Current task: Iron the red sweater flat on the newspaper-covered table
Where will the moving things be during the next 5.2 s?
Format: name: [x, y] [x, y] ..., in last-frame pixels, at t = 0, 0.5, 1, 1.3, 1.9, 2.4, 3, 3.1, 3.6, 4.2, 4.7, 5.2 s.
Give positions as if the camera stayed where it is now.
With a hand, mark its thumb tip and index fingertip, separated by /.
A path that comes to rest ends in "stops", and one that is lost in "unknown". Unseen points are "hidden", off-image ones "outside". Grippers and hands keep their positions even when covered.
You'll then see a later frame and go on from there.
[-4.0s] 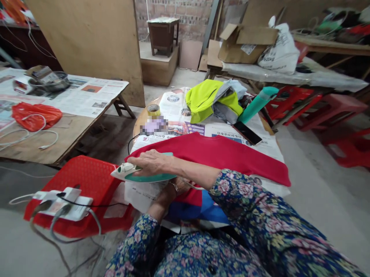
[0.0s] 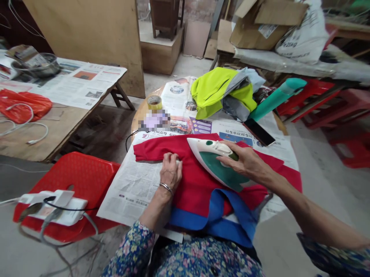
teal and white iron: [221, 162] [256, 187] [269, 179] [227, 171] [197, 232] [227, 183] [279, 258] [280, 239] [258, 202] [254, 189] [253, 183] [259, 186]
red sweater with blue hem: [205, 179] [212, 174] [217, 177] [223, 192] [223, 192] [223, 192] [223, 192] [223, 192] [228, 195] [224, 188] [212, 177] [212, 177]
left hand: [178, 162]/[179, 158] [157, 153]/[160, 151] [158, 155]/[159, 150] [171, 150]/[176, 146] [172, 149]/[176, 141] [173, 148]/[176, 140] [171, 148]/[173, 141] [172, 148]/[175, 141] [225, 146]/[225, 140] [227, 141]/[225, 139] [213, 142]/[215, 129] [180, 147]/[176, 135]
right hand: [216, 158]/[213, 146] [251, 175]/[249, 167] [263, 165]/[260, 158] [222, 166]/[217, 154] [193, 241]/[182, 223] [218, 178]/[213, 165] [281, 257]/[249, 228] [282, 235]/[258, 210] [256, 196]/[248, 179] [254, 184]/[246, 170] [251, 173]/[248, 164] [264, 183]/[247, 163]

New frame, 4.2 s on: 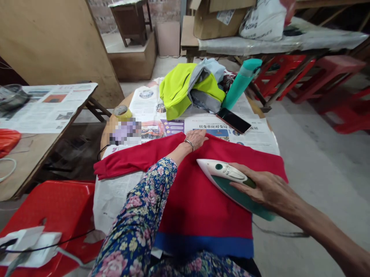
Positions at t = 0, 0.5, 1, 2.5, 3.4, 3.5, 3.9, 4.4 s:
teal and white iron: [234, 185] [233, 178] [237, 182] [230, 162] [239, 170] [235, 170] [218, 173] [181, 212]
red sweater with blue hem: [201, 191] [188, 181] stops
left hand: [206, 138]/[204, 135] [192, 142]/[191, 128] [159, 153]/[154, 142] unknown
right hand: [233, 180]/[224, 165] [229, 169]/[227, 158] [239, 178]/[224, 157] [220, 151]/[226, 133] [228, 156]/[237, 140] unknown

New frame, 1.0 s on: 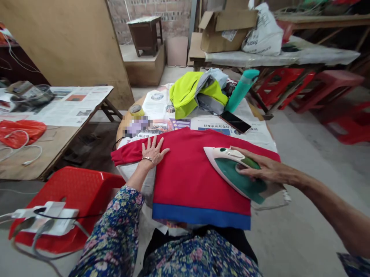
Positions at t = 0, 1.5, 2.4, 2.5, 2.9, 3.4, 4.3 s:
teal and white iron: [237, 172] [231, 155] [239, 162] [236, 162] [221, 163] [187, 194] [186, 200]
right hand: [238, 167]/[226, 152] [223, 145]/[229, 130] [230, 149]/[238, 137] unknown

